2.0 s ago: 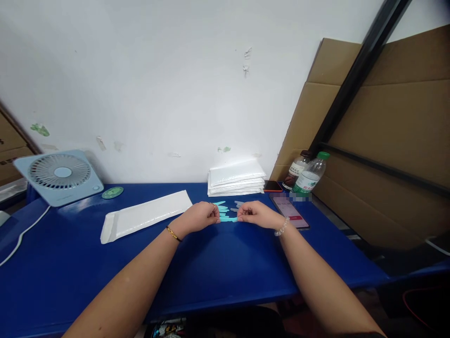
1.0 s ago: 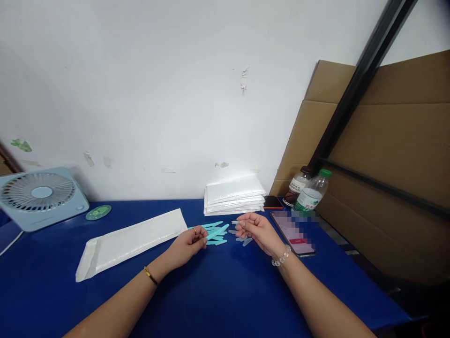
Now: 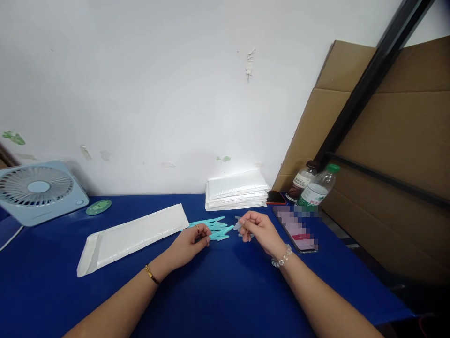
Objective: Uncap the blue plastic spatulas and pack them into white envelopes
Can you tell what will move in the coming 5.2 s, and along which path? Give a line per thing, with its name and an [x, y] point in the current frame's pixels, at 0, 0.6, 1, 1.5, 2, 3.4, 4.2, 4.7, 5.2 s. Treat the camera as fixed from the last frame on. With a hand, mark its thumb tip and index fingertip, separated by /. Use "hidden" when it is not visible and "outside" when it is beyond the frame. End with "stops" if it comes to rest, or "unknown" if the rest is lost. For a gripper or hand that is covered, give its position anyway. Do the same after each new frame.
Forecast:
blue plastic spatula: [213, 238] [221, 258] [209, 264] stops
blue plastic spatula: hidden hidden [209, 238] [212, 244] [213, 244] [213, 258] stops
left hand: [213, 239]/[210, 242] [215, 257]/[214, 261] [208, 241]/[209, 238] [205, 244]/[207, 246] [205, 245]/[208, 246] [208, 245]/[206, 246] [203, 230]/[205, 223] [201, 230]/[200, 233] [205, 234]/[203, 237]
right hand: [240, 219]/[242, 226] [241, 234]/[242, 239] [250, 240]/[249, 241] [236, 242]/[236, 244] [236, 243]/[233, 241] [235, 248]/[236, 247] [244, 230]/[242, 232] [241, 234]/[243, 236] [234, 236]/[237, 237]

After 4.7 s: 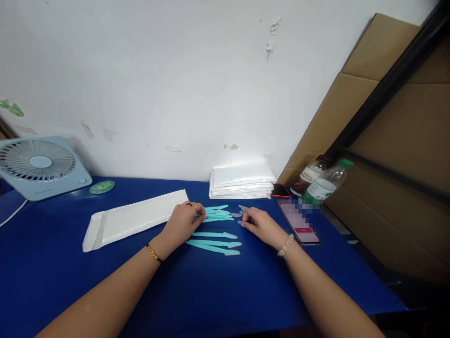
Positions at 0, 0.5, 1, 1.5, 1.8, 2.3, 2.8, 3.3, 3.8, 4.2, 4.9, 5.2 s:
left hand: [205, 216]/[204, 218] [209, 219]/[206, 222] [209, 220]/[207, 223] [206, 220]/[205, 219] [205, 221]/[203, 223] [205, 211]/[203, 216] [207, 213]/[199, 223] [207, 215]/[200, 225] [208, 222]/[206, 225] [205, 227]/[202, 229] [212, 226]/[209, 228] [208, 220]/[209, 217]
right hand: [244, 223]/[246, 224] [238, 223]/[240, 225] [238, 225]/[240, 227] [242, 216]/[239, 214] [241, 220]/[241, 218] [241, 219]/[241, 220] [242, 213]/[242, 216] [243, 210]/[240, 212] [253, 211]/[249, 212] [248, 218]/[247, 219] [233, 226]/[233, 227] [250, 214]/[247, 215]

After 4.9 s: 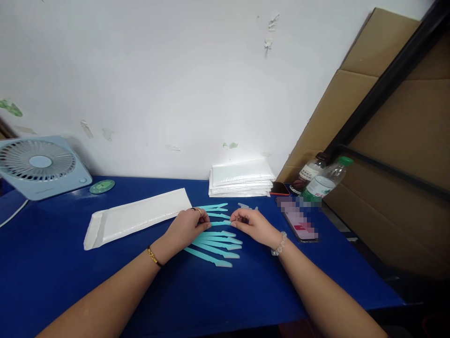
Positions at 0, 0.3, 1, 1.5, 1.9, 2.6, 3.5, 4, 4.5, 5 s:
clear plastic caps: [243, 207] [243, 207] [245, 208] [242, 207] [243, 206] [238, 208] [242, 212] [238, 221] [238, 216] [237, 220]
left hand: [211, 224]/[208, 227] [207, 218]/[208, 216] [204, 217]/[201, 220] [207, 216]/[202, 220] [206, 215]/[201, 220] [207, 216]/[202, 220] [202, 217]/[200, 219] stops
right hand: [232, 224]/[232, 225] [249, 212]/[246, 213] [252, 210]/[246, 208] [245, 205]/[246, 205] [247, 208]/[249, 208] [243, 207]/[242, 210] [245, 213]/[245, 215] [246, 209]/[243, 212] [243, 219]/[239, 218] [243, 223]/[240, 220]

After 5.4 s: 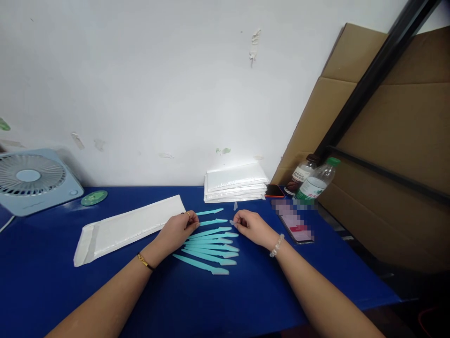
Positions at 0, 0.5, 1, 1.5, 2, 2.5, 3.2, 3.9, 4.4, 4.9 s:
white padded envelope: [130, 227] [130, 227] [130, 227] [130, 227] [130, 227] [130, 227] [130, 227] [132, 234] [193, 208] [193, 235]
bunch of blue plastic spatulas: [208, 247] [208, 247] [208, 247] [208, 247] [208, 247] [213, 248] [214, 250] [231, 215] [240, 208] [234, 213]
blue plastic spatula: [205, 212] [205, 212] [206, 222] [207, 223] [208, 223] hidden hidden hidden hidden hidden
clear plastic caps: [233, 223] [235, 206] [237, 214] [228, 219] hidden hidden hidden hidden hidden hidden
left hand: [198, 222]/[196, 227] [205, 227]/[202, 230] [199, 221]/[198, 223] [200, 219]/[198, 225] [201, 220]/[200, 225] [207, 251]/[209, 223] [209, 252]/[208, 249] [155, 213]/[150, 213] [179, 196]/[172, 193] [195, 250]/[212, 214]
right hand: [238, 225]/[236, 226] [231, 224]/[229, 226] [241, 214]/[239, 215] [234, 219]/[230, 220] [233, 220]/[229, 222] [222, 236]/[219, 221] [219, 253]/[217, 244] [223, 219]/[223, 223] [225, 216]/[228, 217] [227, 226]/[229, 225]

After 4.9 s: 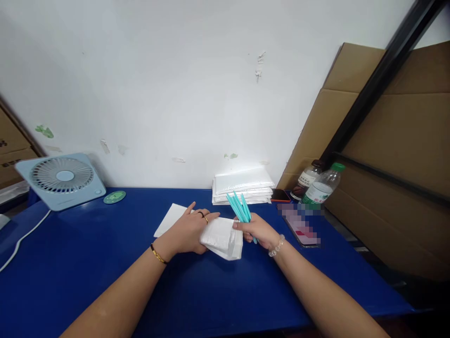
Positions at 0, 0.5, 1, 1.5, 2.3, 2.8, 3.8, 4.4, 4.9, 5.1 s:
white padded envelope: [204, 231] [203, 218] [196, 212] [189, 212] [185, 218] [184, 211] [191, 244] [193, 245] [193, 241] [202, 227]
bunch of blue plastic spatulas: [241, 212] [243, 210] [231, 194] [217, 190] [204, 194] [200, 187] hidden hidden hidden hidden
left hand: [204, 246]/[220, 213] [204, 230]/[210, 206] [200, 225]/[205, 198] [197, 222]/[201, 194] [198, 220]/[197, 189] [189, 213]/[189, 184] [201, 291]/[189, 278] [190, 274]/[192, 274] [171, 219]/[183, 204] [176, 214]/[179, 209]
right hand: [234, 225]/[236, 225] [263, 212]/[257, 209] [256, 183]/[252, 189] [236, 175]/[240, 183] [211, 178]/[214, 185] [215, 175]/[191, 172] [205, 280]/[208, 268] [202, 293]/[203, 283] [213, 277]/[209, 277] [224, 232]/[223, 230]

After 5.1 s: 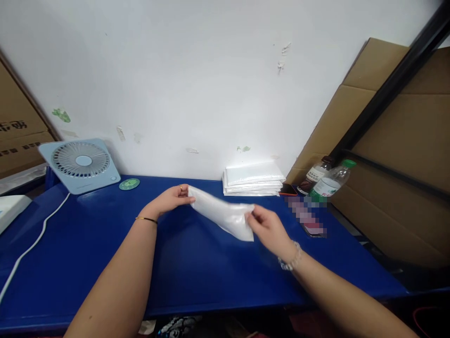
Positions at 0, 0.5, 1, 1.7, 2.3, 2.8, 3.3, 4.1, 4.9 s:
white padded envelope: [221, 213] [189, 184] [192, 183] [220, 182] stops
white padded envelope: [253, 173] [253, 173] [249, 175] [257, 212] [245, 201] [252, 194] [219, 196] [240, 197] hidden
bunch of blue plastic spatulas: hidden hidden hidden hidden hidden [249, 212] [243, 214] [234, 222] [234, 222]
left hand: [195, 201]/[196, 197] [172, 185]/[166, 175] [181, 190]/[175, 182] [229, 237]/[235, 196] [213, 196]/[226, 185] [217, 183]/[217, 170] [178, 191]/[189, 172] [196, 201]/[205, 183] unknown

